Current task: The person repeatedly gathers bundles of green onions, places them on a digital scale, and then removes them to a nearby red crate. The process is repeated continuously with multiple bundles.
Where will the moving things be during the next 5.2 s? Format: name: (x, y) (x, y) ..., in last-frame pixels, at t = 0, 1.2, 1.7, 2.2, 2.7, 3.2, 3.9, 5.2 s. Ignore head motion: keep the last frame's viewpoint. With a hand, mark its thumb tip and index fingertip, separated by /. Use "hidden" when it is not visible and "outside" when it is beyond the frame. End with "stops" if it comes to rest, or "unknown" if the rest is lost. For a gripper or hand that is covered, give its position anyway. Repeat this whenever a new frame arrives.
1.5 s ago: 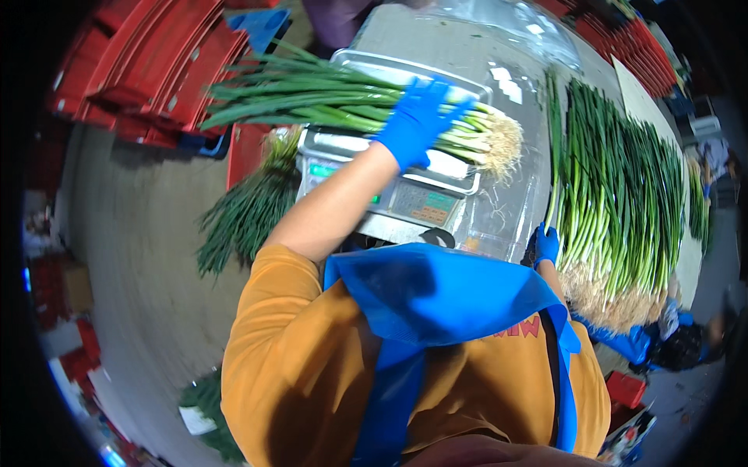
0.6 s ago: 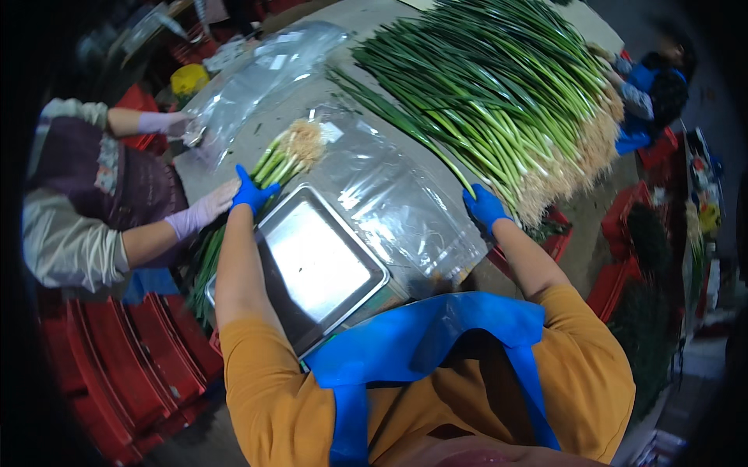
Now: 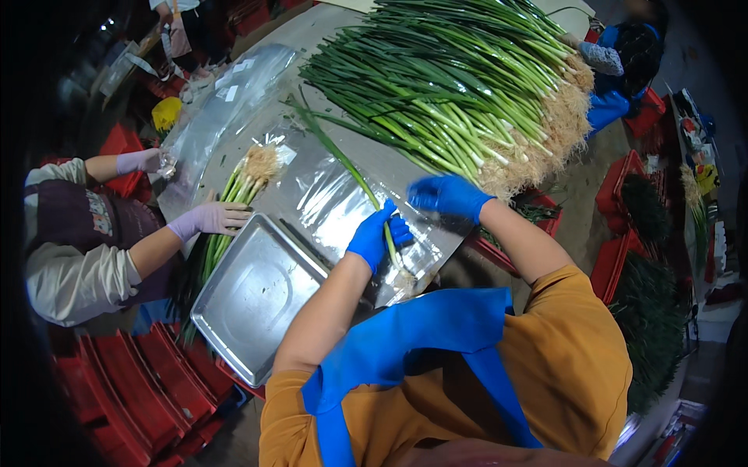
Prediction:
bundle of green onions: hidden (405, 140) (401, 159) (393, 171) (423, 153) (392, 205) (250, 304) (251, 314)
left hand: (389, 203)/(401, 208) (410, 141)/(416, 154) (420, 172)/(424, 183) (409, 180)/(412, 182) (435, 158)/(448, 158) (326, 177)/(370, 135) (211, 410)/(201, 386) (272, 400)/(277, 393)
right hand: (414, 201)/(413, 186) (421, 172)/(427, 159) (407, 208)/(417, 180) (423, 202)/(417, 207) (452, 212)/(441, 196) (572, 287)/(545, 249) (327, 236)/(282, 235) (309, 268)/(294, 268)

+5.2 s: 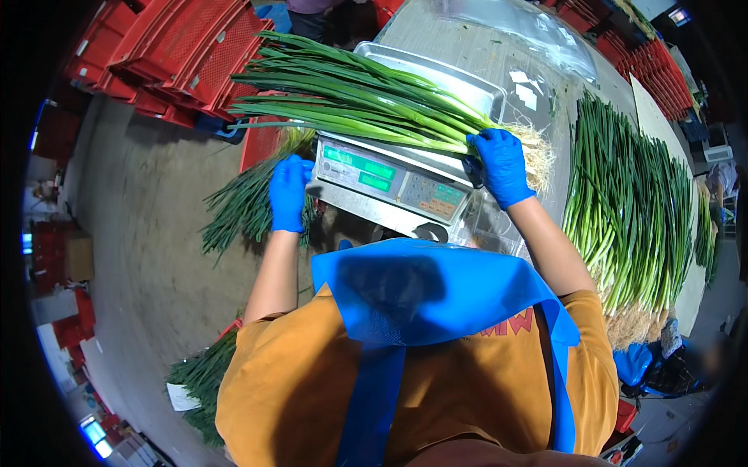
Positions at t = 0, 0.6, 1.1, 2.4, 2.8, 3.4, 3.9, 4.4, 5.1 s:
single green onion: hidden (584, 105) (564, 181) (563, 183) hidden hidden hidden hidden hidden
thin green onion: hidden hidden hidden hidden hidden hidden hidden (435, 99) (455, 75)
left hand: (295, 160)/(303, 163) (440, 203)/(446, 181) (448, 216)/(450, 200) (470, 156)/(487, 107) (497, 224)/(527, 178) (465, 153)/(481, 109) (452, 144)/(464, 125) stops
right hand: (476, 153)/(474, 138) (573, 160)/(576, 152) (557, 226)/(568, 215) (597, 172)/(593, 167) (553, 221)/(554, 228) (551, 218)/(565, 215) (503, 141)/(506, 131) (499, 146)/(504, 143) (498, 109)/(500, 107)

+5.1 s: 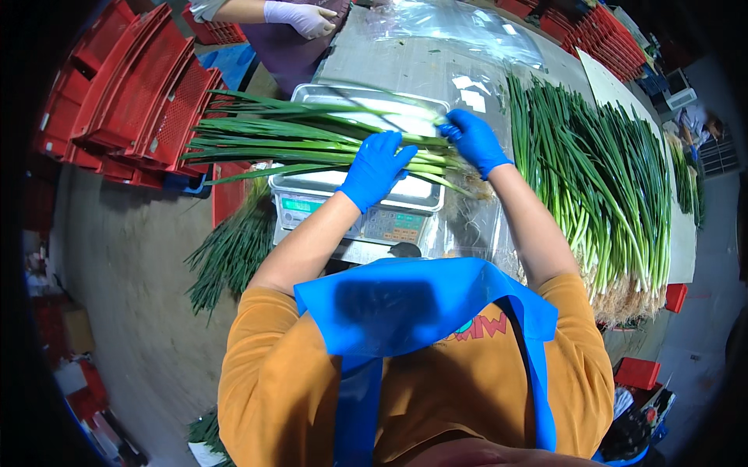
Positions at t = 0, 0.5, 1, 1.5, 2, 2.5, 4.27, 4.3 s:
bundle of green onions: (341, 142) (341, 142) (341, 142) (361, 113) (404, 72) (512, 74) stops
bundle of green onions: hidden hidden hidden hidden hidden (513, 161) (521, 181) (520, 182)
thin green onion: (392, 100) (570, 132) hidden hidden hidden hidden hidden hidden
left hand: (403, 169)/(415, 149) (410, 173)/(421, 128) (451, 213)/(482, 190) (384, 119)/(402, 102) (406, 90)/(410, 63) (521, 194)/(518, 202) (528, 192)/(524, 201) (527, 191)/(523, 199)
right hand: (441, 125)/(443, 121) (563, 180)/(559, 184) (532, 220)/(536, 225) (528, 228)/(529, 233) (529, 229)/(528, 234) (521, 223)/(520, 223) (519, 231)/(510, 234) (516, 233)/(509, 237)

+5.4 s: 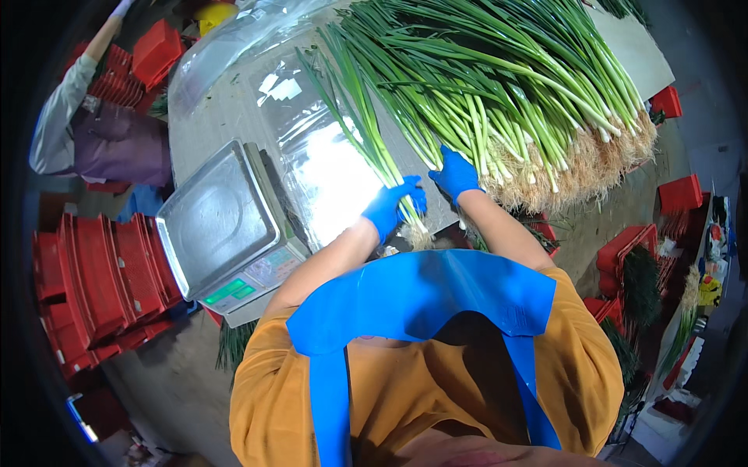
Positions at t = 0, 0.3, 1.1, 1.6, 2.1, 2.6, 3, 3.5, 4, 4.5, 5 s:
bundle of green onions: (372, 146) (376, 129) (377, 151) (376, 148) (379, 142) (401, 137) (370, 95) (373, 146) (375, 143) (396, 138) (248, 144)
left hand: (411, 184)/(419, 178) (398, 149)/(402, 151) (401, 182)/(405, 188) (398, 171)/(404, 160) (409, 167)/(414, 160) (435, 164)/(437, 169) (393, 98)/(408, 98) (401, 181)/(402, 177) (405, 175)/(409, 173) (451, 215)/(427, 218) (211, 165)/(256, 123)
right hand: (427, 176)/(445, 150) (406, 176)/(408, 172) (402, 187)/(396, 190) (410, 220)/(419, 219) (463, 133)/(474, 120) (414, 211)/(434, 190) (516, 137)/(523, 132) (488, 131)/(502, 121) (462, 123)/(463, 125) (402, 175)/(404, 143) (343, 230)/(330, 140)

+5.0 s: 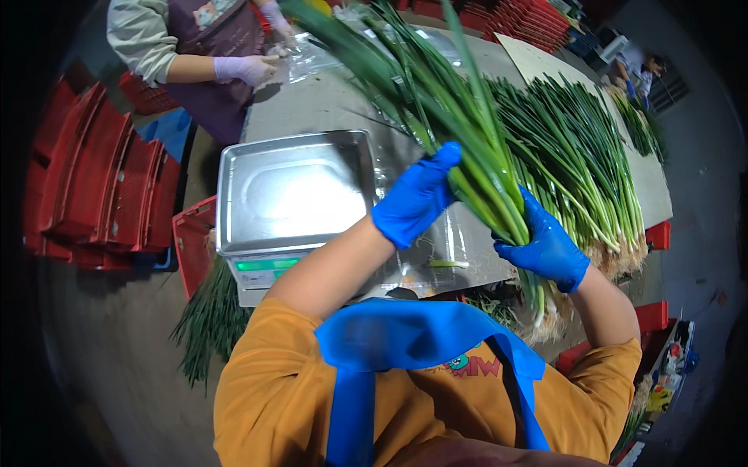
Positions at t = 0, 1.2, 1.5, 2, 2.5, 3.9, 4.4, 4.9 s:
bundle of green onions: (462, 152) (276, 192) (281, 191) (271, 190) (271, 196) (284, 192) stops
long green onion: hidden hidden hidden hidden hidden hidden (575, 198) (556, 180)
left hand: (447, 147)/(472, 142) (218, 190)/(206, 198) (136, 230)/(137, 234) (193, 238)/(188, 237) (231, 202)/(222, 204) (301, 345)/(302, 349) stops
right hand: (497, 245)/(506, 183) (353, 201)/(325, 170) (356, 198)/(325, 169) (351, 196)/(316, 172) (348, 201)/(314, 176) (319, 228)/(287, 178) (491, 174)/(507, 149) (563, 200)/(564, 196)

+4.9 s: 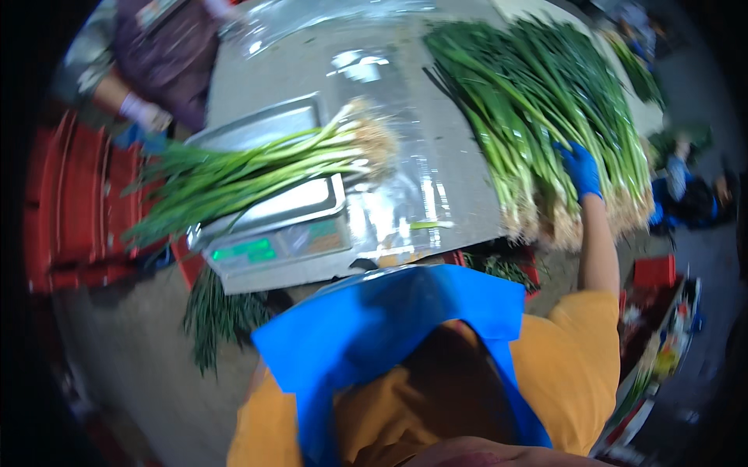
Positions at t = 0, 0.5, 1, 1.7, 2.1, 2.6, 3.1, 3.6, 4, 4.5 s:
long green onion: (549, 126) (211, 116) (202, 220) (234, 174) hidden hidden hidden hidden hidden hidden
single green onion: hidden hidden hidden hidden hidden hidden (288, 182) (303, 172) (565, 123) (490, 124)
left hand: (298, 316)/(295, 321) (307, 315)/(303, 320) (254, 186)/(264, 155) (246, 174)/(239, 144) (211, 170)/(182, 129) (258, 148)/(224, 81) (284, 193)/(276, 121) (263, 198)/(259, 135) (243, 198)/(214, 132) (284, 185)/(283, 115)
right hand: (560, 148)/(561, 143) (300, 119)/(291, 98) (328, 210)/(323, 194) (437, 175)/(438, 167) (447, 179)/(448, 173) (441, 182)/(442, 178) (399, 199)/(396, 176) (406, 153)/(389, 140) (554, 153)/(549, 145) (490, 167)/(485, 158)

